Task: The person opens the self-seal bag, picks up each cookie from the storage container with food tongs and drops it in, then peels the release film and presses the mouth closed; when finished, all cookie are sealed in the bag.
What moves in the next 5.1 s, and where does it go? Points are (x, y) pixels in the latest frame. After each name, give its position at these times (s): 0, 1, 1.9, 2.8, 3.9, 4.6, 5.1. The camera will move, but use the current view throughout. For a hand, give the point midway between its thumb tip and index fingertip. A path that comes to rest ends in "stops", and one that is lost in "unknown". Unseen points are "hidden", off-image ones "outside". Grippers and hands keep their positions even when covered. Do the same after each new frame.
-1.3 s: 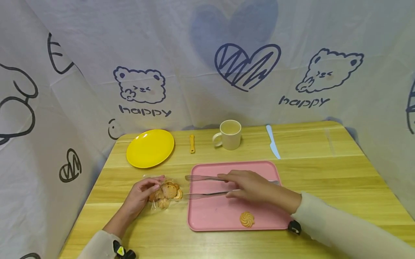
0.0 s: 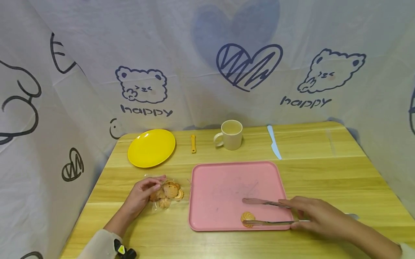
metal food tongs: (297, 214) (296, 216) (276, 199) (223, 185) (206, 184) (213, 185) (235, 188)
swirl butter cookie: (248, 219) (248, 215) (231, 203) (185, 193) (169, 190) stops
right hand: (277, 209) (276, 210) (259, 195) (213, 182) (195, 182) (204, 183) (222, 185)

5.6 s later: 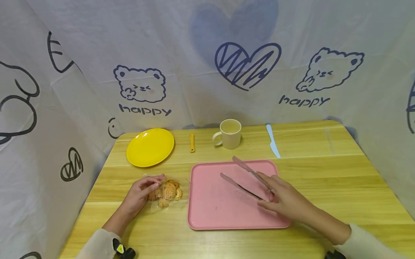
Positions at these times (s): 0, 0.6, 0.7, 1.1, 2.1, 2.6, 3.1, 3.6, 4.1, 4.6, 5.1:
metal food tongs: (265, 193) (310, 206) (313, 206) (323, 204) stops
left hand: (162, 181) (162, 180) (162, 180) (162, 180) (161, 180) (161, 180) (164, 180) (174, 171) (187, 176) stops
right hand: (252, 185) (293, 189) (298, 189) (311, 185) (309, 184) (268, 168) (204, 172) (191, 174) (189, 176) (188, 172) (185, 173)

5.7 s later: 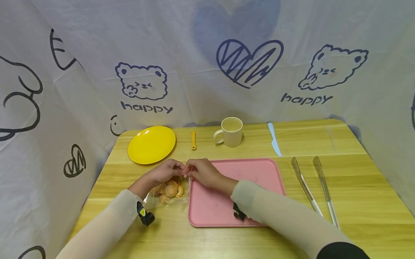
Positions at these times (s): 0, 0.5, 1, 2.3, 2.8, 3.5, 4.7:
thin clear release film strip: hidden hidden hidden (190, 192) (185, 205) (184, 217) hidden
right hand: (186, 171) (188, 171) (192, 175) (191, 184) (189, 209) (193, 225) (292, 198)

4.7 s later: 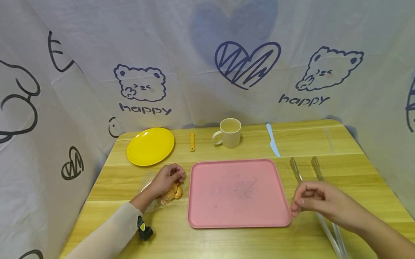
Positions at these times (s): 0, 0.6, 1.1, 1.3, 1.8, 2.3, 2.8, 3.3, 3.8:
left hand: (183, 171) (183, 171) (183, 171) (183, 171) (183, 171) (183, 170) (181, 166) (170, 160) (155, 157)
right hand: (291, 198) (284, 172) (279, 172) (280, 170) (279, 170) (277, 164) (226, 179) (180, 189) (177, 177)

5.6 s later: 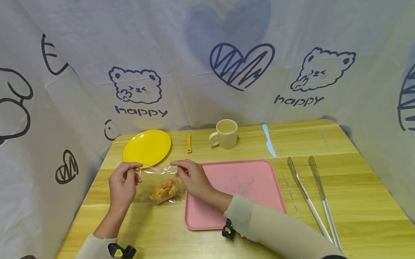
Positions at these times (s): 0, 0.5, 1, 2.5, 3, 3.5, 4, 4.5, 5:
left hand: (140, 163) (144, 162) (145, 162) (142, 162) (140, 159) (141, 166) (140, 166) (144, 167) (159, 169)
right hand: (174, 164) (174, 166) (179, 156) (178, 158) (179, 157) (180, 161) (181, 163) (179, 164) (170, 165)

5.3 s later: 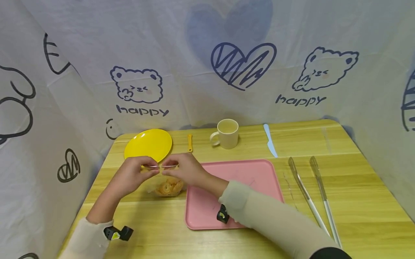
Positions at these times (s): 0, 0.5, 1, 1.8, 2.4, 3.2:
clear self-seal bag of cookies: (166, 183) (166, 183) (166, 182) (163, 181) (152, 210) (158, 199)
left hand: (161, 170) (162, 172) (153, 171) (143, 165) (137, 178) (147, 168)
right hand: (163, 168) (164, 170) (172, 168) (177, 165) (171, 180) (177, 167)

